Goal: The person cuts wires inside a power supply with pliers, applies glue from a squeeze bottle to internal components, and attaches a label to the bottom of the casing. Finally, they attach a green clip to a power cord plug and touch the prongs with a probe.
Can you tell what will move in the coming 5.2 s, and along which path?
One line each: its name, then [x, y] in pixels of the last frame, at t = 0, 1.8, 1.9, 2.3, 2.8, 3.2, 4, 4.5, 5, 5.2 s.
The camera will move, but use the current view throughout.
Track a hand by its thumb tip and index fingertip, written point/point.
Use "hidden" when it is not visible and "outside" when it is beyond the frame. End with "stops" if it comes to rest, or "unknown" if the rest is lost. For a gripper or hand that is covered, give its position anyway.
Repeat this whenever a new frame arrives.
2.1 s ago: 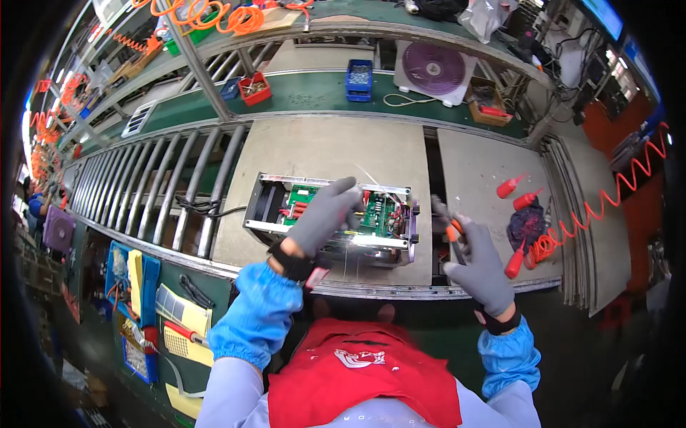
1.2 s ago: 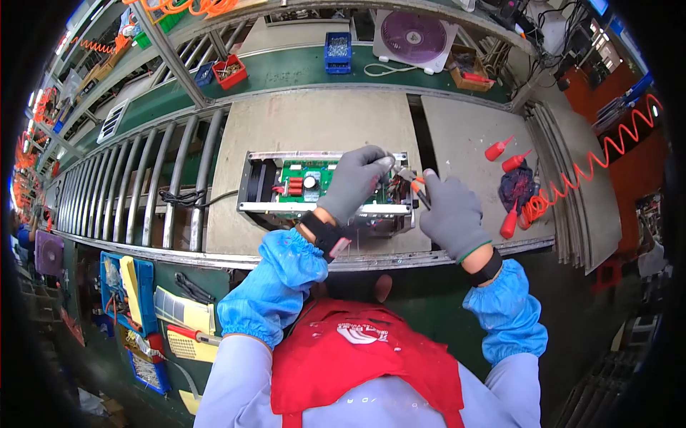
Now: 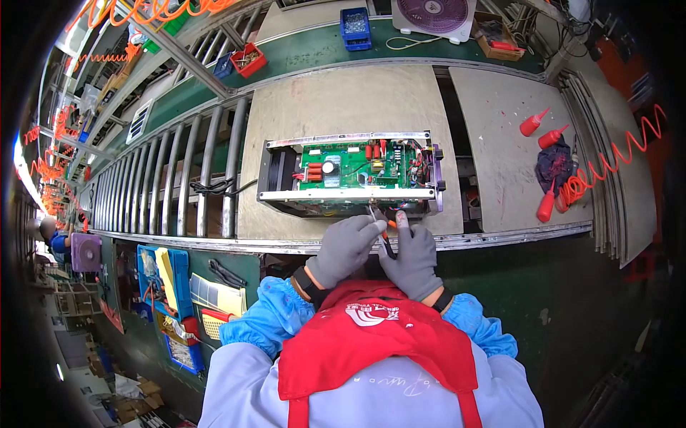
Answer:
open metal power supply unit: [349, 174] [349, 174] [349, 174] [349, 176] [357, 230] [367, 217] [374, 223] stops
orange-and-black cutting pliers: [384, 225] [428, 264] [438, 262] [452, 160] [437, 270] [446, 248] [434, 276] [430, 271] [434, 264] [411, 241]
left hand: [374, 236]/[386, 222] [217, 239]/[215, 234] [194, 220]/[195, 221] [274, 147]/[266, 156] [269, 252]/[263, 252] [294, 266]/[288, 260] [307, 283]/[297, 272] [411, 242]/[407, 228] [406, 249]/[404, 248] [329, 208]/[332, 207]
right hand: [384, 251]/[401, 213] [441, 280]/[438, 265] [448, 278]/[448, 263] [449, 182]/[460, 163] [433, 276]/[441, 251] [445, 253]/[457, 227] [435, 302]/[443, 265] [428, 296]/[436, 261] [437, 290]/[437, 257] [413, 268]/[421, 230]

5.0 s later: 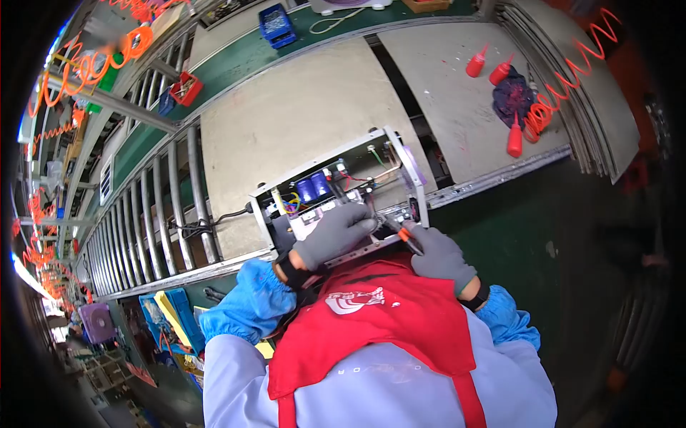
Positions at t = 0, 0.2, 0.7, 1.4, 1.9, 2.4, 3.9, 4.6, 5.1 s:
open metal power supply unit: [338, 197] [338, 197] [338, 197] [338, 197] [338, 197] [330, 187] [304, 190] [307, 176] [319, 167]
orange-and-black cutting pliers: [401, 232] [365, 215] [276, 205] [305, 215] [474, 161] [478, 147] hidden hidden hidden
black adjustable wrench: [213, 293] [213, 293] [213, 293] [213, 293] [213, 293] [213, 293] [213, 293] [193, 292] [246, 211]
left hand: [369, 225]/[368, 225] [284, 207]/[287, 205] [269, 186]/[274, 184] [153, 213]/[152, 206] [233, 216]/[228, 202] [249, 216]/[250, 210] [218, 261]/[213, 263] [201, 282]/[199, 287] [260, 211]/[254, 209]
right hand: [417, 257]/[407, 223] [382, 242]/[379, 202] [309, 222]/[303, 188] [333, 233]/[327, 204] [468, 176]/[478, 174] [388, 147]/[392, 123] [263, 193]/[246, 186] [265, 195]/[246, 186] [268, 194]/[249, 184]

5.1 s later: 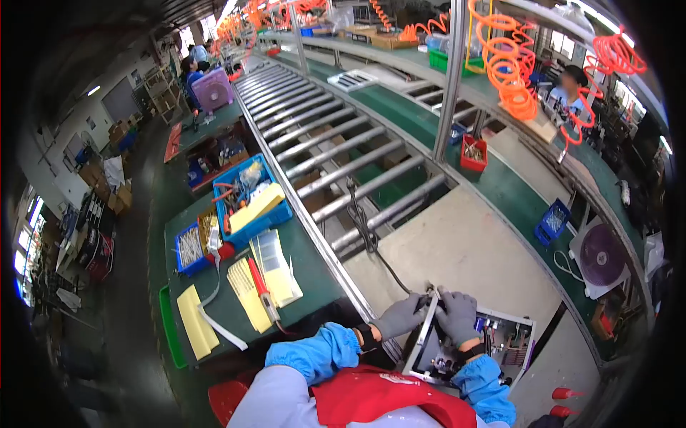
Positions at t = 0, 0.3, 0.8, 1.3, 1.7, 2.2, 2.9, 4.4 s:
open metal power supply unit: [472, 345] [471, 343] [463, 340] [429, 329] [430, 328] [432, 328] [467, 339] [466, 339]
black adjustable wrench: [423, 302] [416, 292] [414, 296] [408, 296] [426, 298] [422, 317] [420, 306] [415, 314]
left hand: [425, 312]/[419, 300] [418, 319]/[418, 309] [427, 314]/[420, 313] [424, 313]/[418, 302] [423, 307]/[418, 278] [424, 322]/[423, 323] [416, 316]/[413, 312] [422, 319]/[417, 323]

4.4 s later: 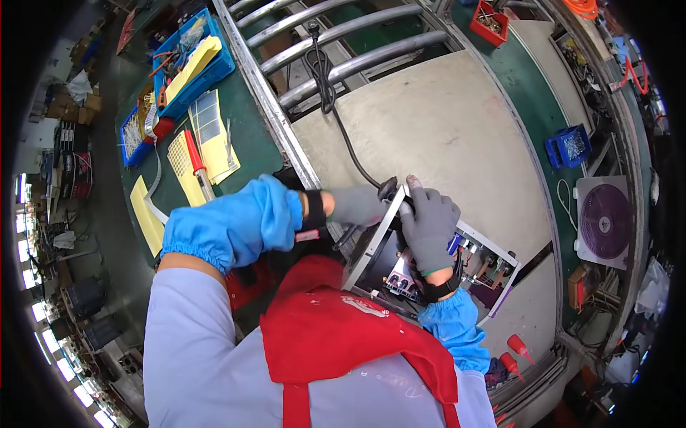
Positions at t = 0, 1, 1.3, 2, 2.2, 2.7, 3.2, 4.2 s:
black adjustable wrench: [370, 209] [381, 197] [378, 197] [380, 196] [375, 198] stops
left hand: [376, 220]/[369, 222] [375, 212]/[370, 205] [378, 221]/[369, 218] [377, 210]/[375, 199] [376, 219]/[371, 214] [374, 222]/[368, 221] [374, 218]/[372, 211] [376, 213]/[373, 209]

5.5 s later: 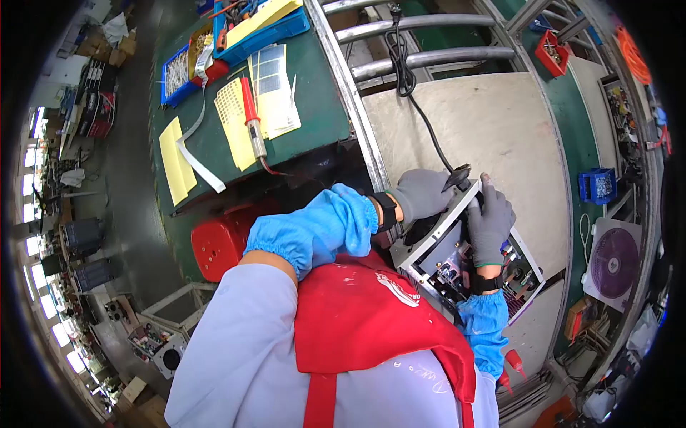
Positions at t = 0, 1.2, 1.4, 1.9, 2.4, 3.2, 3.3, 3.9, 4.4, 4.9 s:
black adjustable wrench: [453, 180] [298, 100] stops
red glue squeeze bottle: hidden [456, 388] [457, 386] [475, 423] [528, 342] [532, 309] stops
left hand: [453, 193]/[440, 187] [371, 120]/[367, 97] [443, 201]/[442, 173] [459, 220]/[454, 197] [459, 223]/[454, 202] [460, 225]/[456, 204] [460, 225]/[456, 204] [463, 227]/[456, 215] [463, 227]/[456, 210] [463, 227]/[458, 207]
right hand: [475, 201]/[485, 175] [443, 384]/[440, 389] [452, 382]/[448, 390] [474, 422]/[478, 417] [517, 348]/[536, 345] [522, 312]/[539, 310] [522, 312]/[539, 310] [525, 315]/[541, 312] [524, 317]/[538, 316] [521, 312]/[536, 309]

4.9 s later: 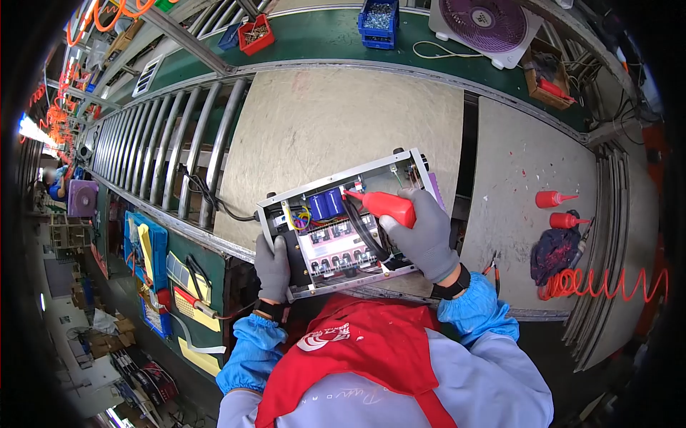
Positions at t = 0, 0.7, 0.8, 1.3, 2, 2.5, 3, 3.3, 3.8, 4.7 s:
red glue squeeze bottle: [387, 207] [390, 204] [390, 203] [388, 205] [438, 212] [427, 205] [450, 258] [458, 279] [448, 284] [453, 283]
right hand: [388, 219]/[400, 194] [388, 215]/[403, 192] [387, 214]/[403, 193] [384, 216]/[400, 194] [436, 226]/[455, 205] [427, 217]/[442, 198] [451, 271]/[471, 245] [456, 291]/[475, 267] [448, 295]/[465, 271] [453, 294]/[469, 272]

